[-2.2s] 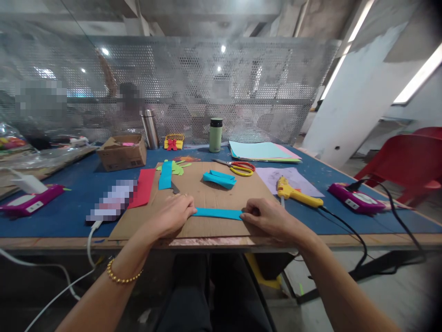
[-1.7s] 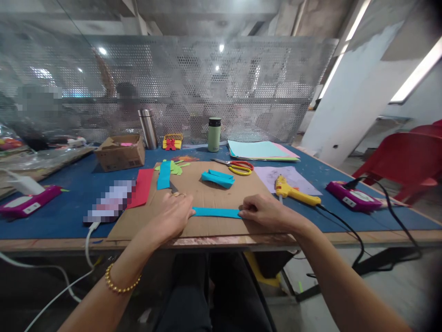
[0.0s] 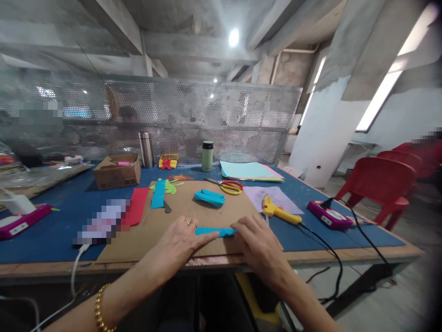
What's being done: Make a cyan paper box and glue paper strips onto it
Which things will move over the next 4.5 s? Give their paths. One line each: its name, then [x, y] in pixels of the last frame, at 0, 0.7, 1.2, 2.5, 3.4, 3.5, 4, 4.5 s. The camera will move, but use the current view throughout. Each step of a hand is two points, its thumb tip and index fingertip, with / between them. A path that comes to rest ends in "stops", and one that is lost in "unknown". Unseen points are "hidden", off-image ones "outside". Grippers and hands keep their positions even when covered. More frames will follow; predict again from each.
left hand: [198, 240]/[218, 232] [206, 247]/[219, 233] [203, 243]/[219, 232] [206, 245]/[218, 231] [202, 242]/[219, 232] stops
right hand: [236, 231]/[231, 232] [222, 254]/[223, 237] [225, 253]/[222, 239] [224, 252]/[224, 238] [225, 251]/[225, 240] stops

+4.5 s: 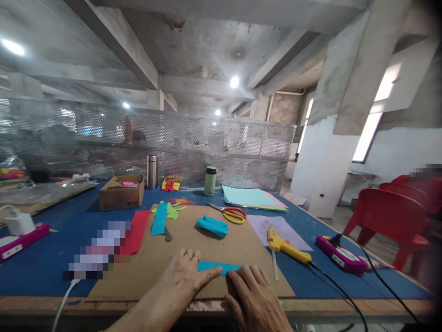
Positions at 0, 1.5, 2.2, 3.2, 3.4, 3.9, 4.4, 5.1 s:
left hand: [203, 275]/[221, 268] [205, 278]/[221, 266] [203, 277]/[222, 266] [205, 277]/[221, 267] [206, 279]/[222, 266] [189, 272]/[203, 263] [167, 270]/[186, 260] [148, 267]/[171, 255]
right hand: [231, 291]/[226, 279] [231, 290]/[227, 279] [231, 291]/[227, 279] [230, 290]/[226, 280] [229, 290]/[224, 278] [226, 293]/[220, 272] stops

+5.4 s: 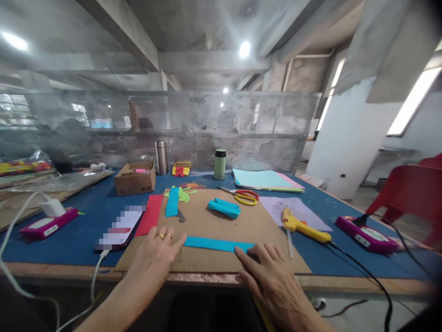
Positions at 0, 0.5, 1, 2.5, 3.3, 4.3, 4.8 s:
left hand: [167, 240]/[182, 234] [228, 300]/[223, 252] [194, 288]/[185, 244] [224, 264]/[221, 250] [206, 235]/[207, 242] [204, 233]/[201, 239] [204, 235]/[217, 233]
right hand: [242, 267]/[235, 250] [243, 268]/[235, 250] [241, 268]/[234, 250] [247, 255]/[245, 259] [244, 238]/[247, 248] [241, 239]/[245, 242] [242, 239]/[247, 241]

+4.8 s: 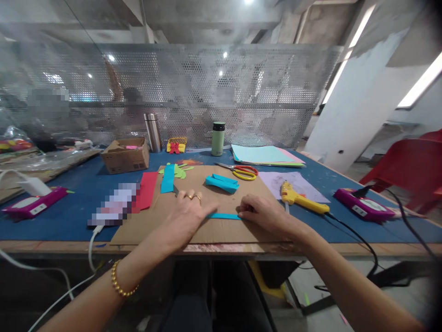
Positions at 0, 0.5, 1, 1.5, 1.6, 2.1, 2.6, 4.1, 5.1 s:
long folded cyan paper strip: [220, 216] [219, 214] [221, 216] [218, 216] [218, 215] [219, 216] [217, 216] [218, 216] [228, 167]
left hand: [202, 211]/[215, 208] [212, 224]/[225, 213] [203, 218]/[226, 213] [190, 214]/[198, 212] [184, 214]/[193, 212] [200, 225]/[204, 215] [186, 224]/[192, 220] [177, 221]/[181, 219] [223, 175]/[223, 184]
right hand: [241, 212]/[246, 214] [225, 240]/[225, 217] [248, 240]/[249, 217] [218, 246]/[221, 214] [218, 246]/[221, 214] [216, 246]/[216, 218] [217, 244]/[217, 217] [244, 242]/[246, 222] [232, 162]/[236, 171]

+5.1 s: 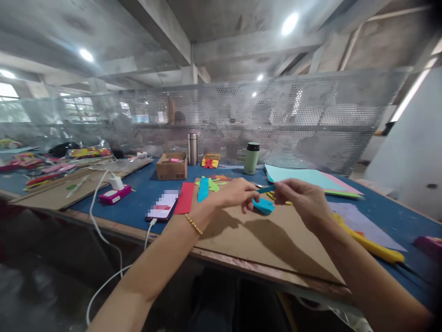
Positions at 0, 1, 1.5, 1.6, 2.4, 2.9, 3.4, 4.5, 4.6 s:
long folded cyan paper strip: [266, 189] [267, 187] [267, 191] [266, 192] [240, 219] [245, 216] [249, 196] [243, 213] [242, 212]
yellow hot glue gun: [360, 241] [360, 241] [360, 241] [360, 241] [360, 241] [360, 241] [340, 230] [294, 200] [291, 200]
left hand: [259, 196]/[259, 204] [253, 197]/[251, 200] [254, 196]/[250, 203] [258, 197]/[254, 205] [264, 203]/[263, 209] [265, 212]/[268, 204] [261, 197]/[258, 203] [252, 205]/[251, 208] [254, 206]/[252, 208]

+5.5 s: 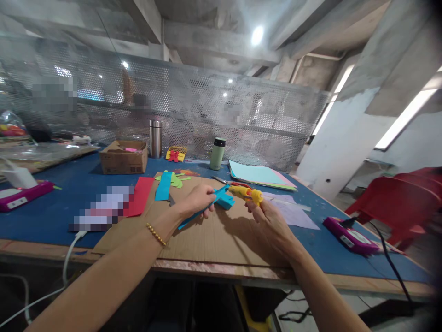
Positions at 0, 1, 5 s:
yellow hot glue gun: [249, 194] [249, 194] [234, 216]
right hand: [248, 199]/[250, 212] [249, 200]/[251, 213] [236, 223]/[245, 236]

